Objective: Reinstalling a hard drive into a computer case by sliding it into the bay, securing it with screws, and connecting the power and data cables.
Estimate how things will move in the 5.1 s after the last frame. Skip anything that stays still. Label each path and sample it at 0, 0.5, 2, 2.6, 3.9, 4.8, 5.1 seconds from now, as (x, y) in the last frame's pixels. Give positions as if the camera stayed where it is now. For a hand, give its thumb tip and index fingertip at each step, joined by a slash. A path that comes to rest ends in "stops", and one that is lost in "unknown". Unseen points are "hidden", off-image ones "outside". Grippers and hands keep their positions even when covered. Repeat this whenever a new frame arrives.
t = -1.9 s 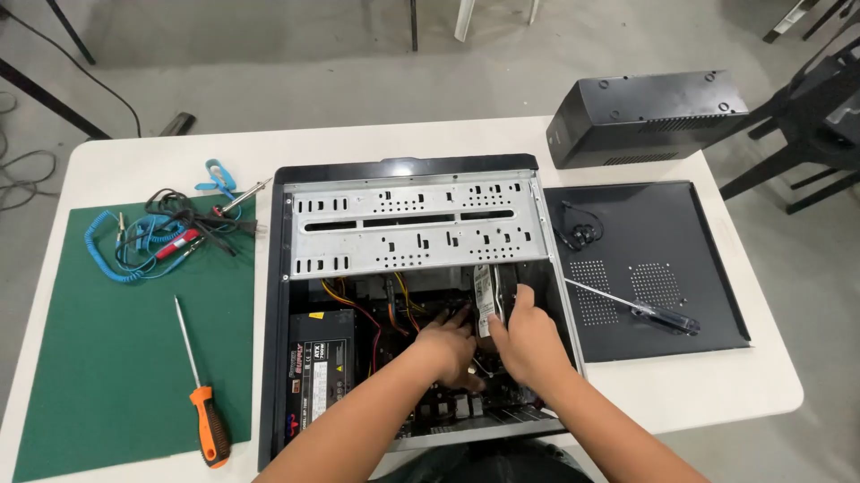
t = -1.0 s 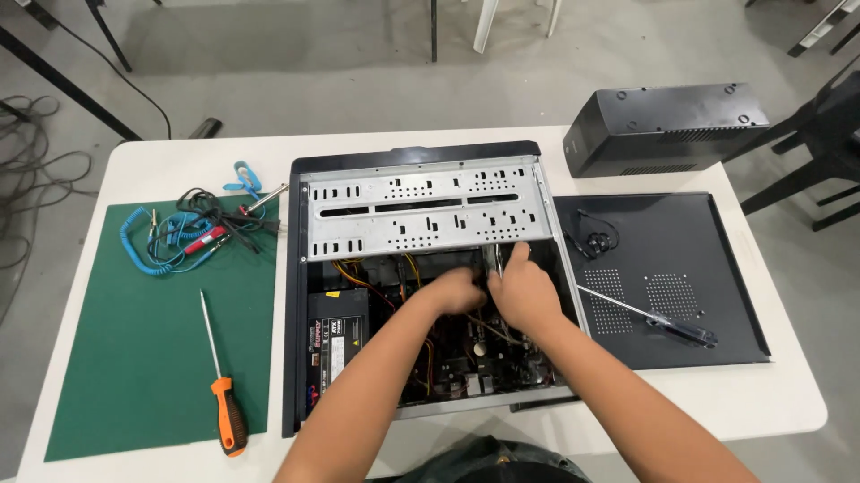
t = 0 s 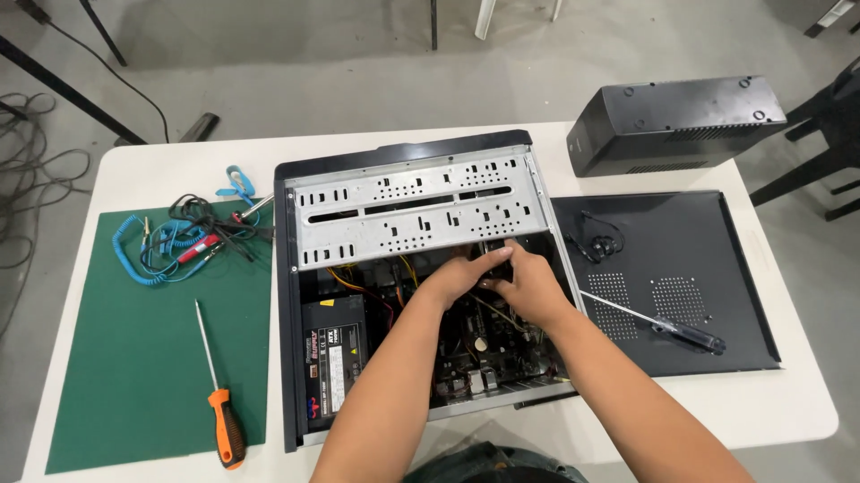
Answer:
left hand: (518, 246)/(481, 264) (512, 249)/(474, 247) (477, 266)/(471, 268) (524, 265)/(477, 275) (519, 269)/(489, 260) (533, 265)/(501, 269) (523, 310)/(484, 264)
right hand: (484, 284)/(499, 248) (491, 267)/(504, 268) (502, 287)/(509, 275) (487, 291)/(511, 280) (496, 290)/(504, 225) (507, 304)/(501, 223) (546, 274)/(509, 226)

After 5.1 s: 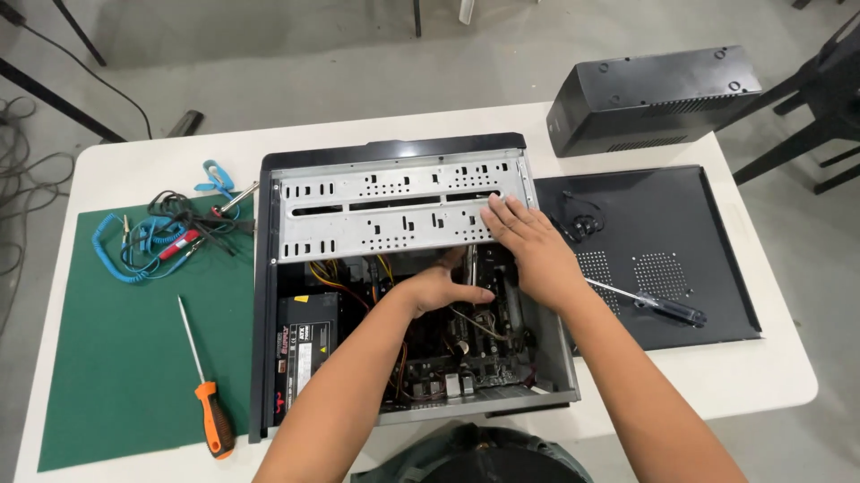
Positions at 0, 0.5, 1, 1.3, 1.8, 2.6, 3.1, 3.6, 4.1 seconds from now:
screwdriver with clear and black handle: (646, 303) (646, 303) (646, 303) (646, 303) (646, 303) (646, 303) (639, 302) (802, 342) (813, 365)
left hand: (497, 296)/(461, 252) (504, 290)/(464, 251) (508, 294)/(465, 268) (508, 286)/(467, 250) (502, 251)/(470, 247) (513, 219)/(484, 225) (484, 291)/(448, 278) (473, 395)/(448, 376) (466, 389)/(461, 377)
right hand: (523, 259)/(483, 213) (513, 264)/(485, 214) (507, 322)/(482, 212) (493, 325)/(482, 212) (484, 282)/(484, 220) (475, 272)/(483, 226) (660, 323)/(657, 297) (802, 369)/(829, 359) (855, 373)/outside

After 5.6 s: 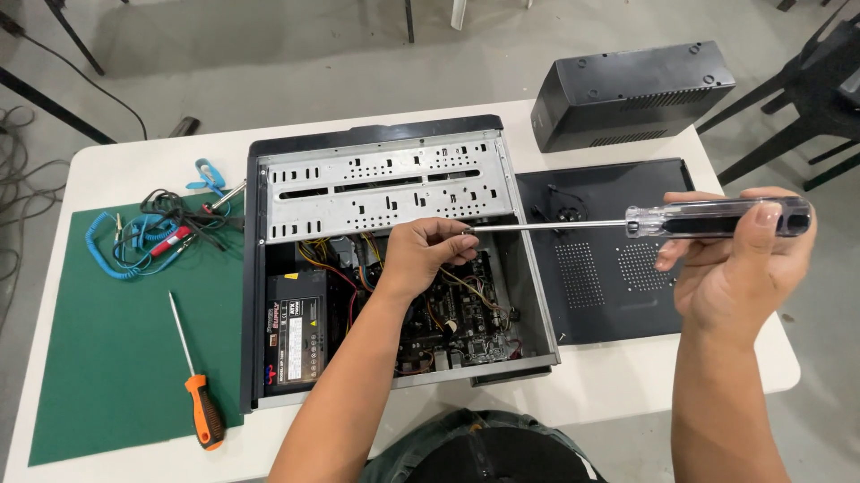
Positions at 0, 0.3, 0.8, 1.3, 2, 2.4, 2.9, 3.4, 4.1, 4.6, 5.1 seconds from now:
screwdriver with clear and black handle: (645, 221) (637, 222) (628, 219) (588, 177) (509, 37) (501, 49) (450, 48) (456, 37) (463, 40) (461, 36) (464, 47)
small screw: (470, 229) (468, 232) (464, 230) (440, 216) (440, 133) (441, 139) (447, 145) stops
left hand: (473, 240)/(470, 234) (465, 238)/(464, 231) (463, 238)/(462, 230) (465, 228)/(447, 223) (470, 219)/(451, 235) (473, 218)/(457, 222) (479, 221)/(459, 243) (477, 223)/(455, 233) (474, 225)/(459, 219) (473, 224)/(458, 226) (478, 227)/(464, 224)
right hand: (770, 201)/(753, 202) (752, 203)/(743, 203) (741, 197)/(735, 197) (679, 140)/(692, 136) outside outside (478, 5)/outside (460, 35)/outside (486, 14)/outside (461, 26)/outside (452, 4)/(518, 7)

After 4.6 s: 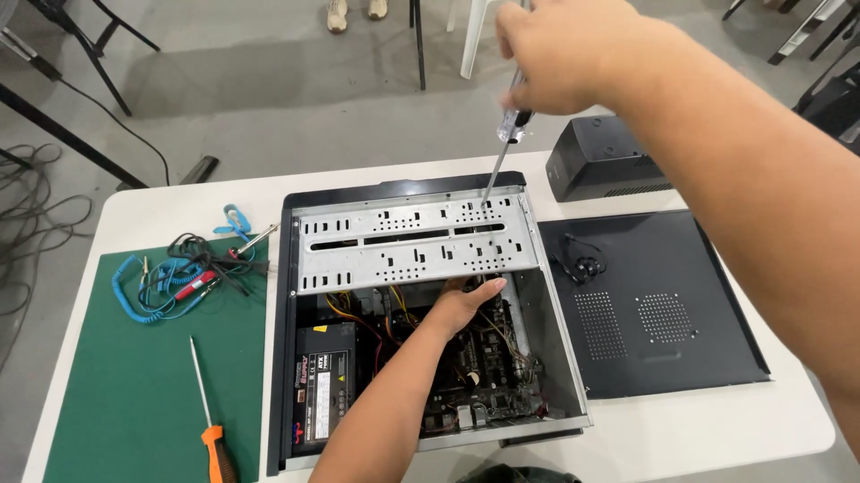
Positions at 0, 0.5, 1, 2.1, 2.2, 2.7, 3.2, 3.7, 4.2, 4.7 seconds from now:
screwdriver with clear and black handle: (512, 123) (514, 133) (519, 134) (510, 126) (506, 126) (509, 134) (508, 123) (532, 137) (832, 347) (839, 436)
left hand: (504, 282)/(483, 279) (509, 286)/(490, 277) (509, 286)/(492, 278) (509, 283)/(504, 291) (509, 284)/(505, 290) (509, 281)/(480, 276) (512, 284)/(483, 283) (503, 286)/(493, 275) (502, 269)/(490, 280) (502, 290)/(475, 313)
right hand: (504, 107)/(516, 54) (495, 88)/(557, 91) (538, 113)/(521, 76) (501, 104)/(514, 50) (538, 83)/(507, 68) (507, 117)/(555, 94) (504, 22)/(537, 65) (562, 16)/(554, 88) outside outside

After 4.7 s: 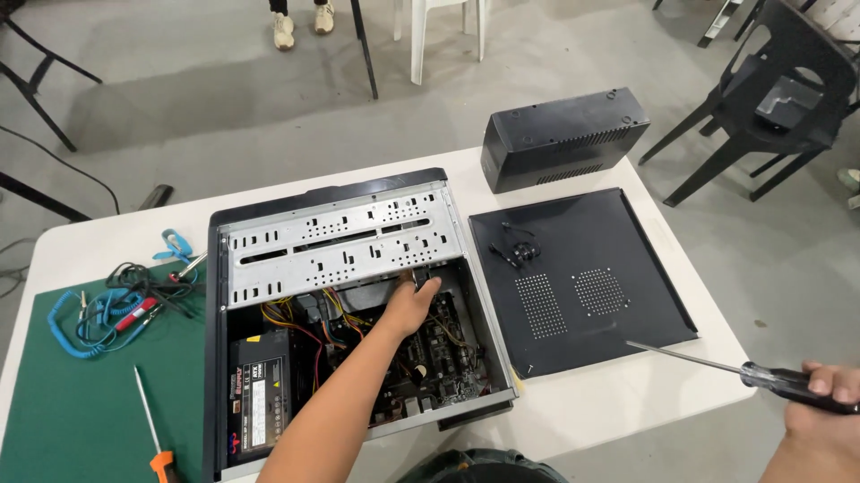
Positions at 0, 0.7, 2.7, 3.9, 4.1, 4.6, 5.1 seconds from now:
screwdriver with clear and black handle: (755, 376) (750, 333) (698, 357) (462, 174) (452, 175) (410, 161) (413, 157)
small screw: hidden hidden (476, 354) (394, 244) stops
left hand: (440, 278)/(415, 303) (424, 352)/(413, 305) (474, 361)/(481, 347) (432, 281)/(396, 275) (433, 281)/(401, 284) (433, 280)/(415, 278) (412, 253)/(409, 284)
right hand: outside/(857, 401) outside/(823, 349) (835, 375)/(823, 372) (500, 75)/(509, 117) (476, 72)/(493, 116) (385, 89)/(384, 91) (404, 142)/(404, 95)

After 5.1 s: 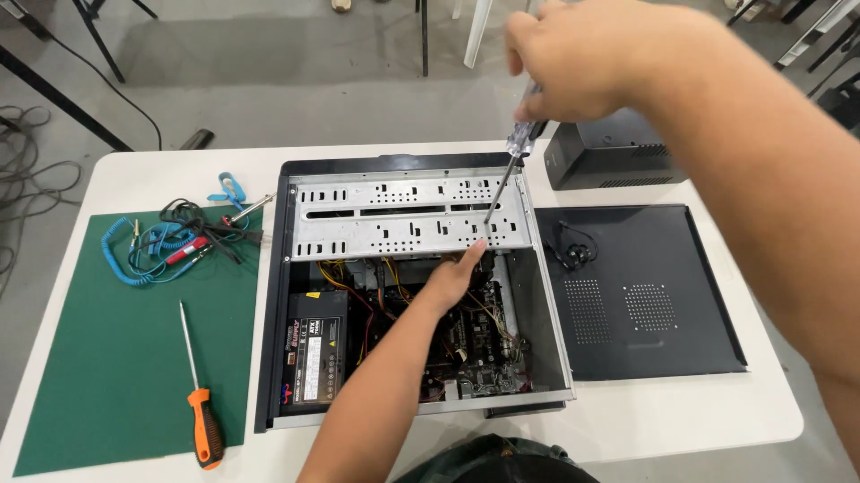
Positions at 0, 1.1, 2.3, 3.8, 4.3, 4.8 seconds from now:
hard drive: (481, 264) (493, 266) (492, 263) (499, 262) stops
screwdriver with clear and black handle: (521, 137) (537, 140) (525, 136) (538, 124) (541, 131) (545, 136)
small screw: (485, 223) (505, 222) stops
right hand: (519, 119)/(524, 69) (548, 113)/(549, 87) (540, 110)/(525, 76) (548, 88)/(574, 85) (515, 81)/(582, 91) (536, 98)/(573, 74)

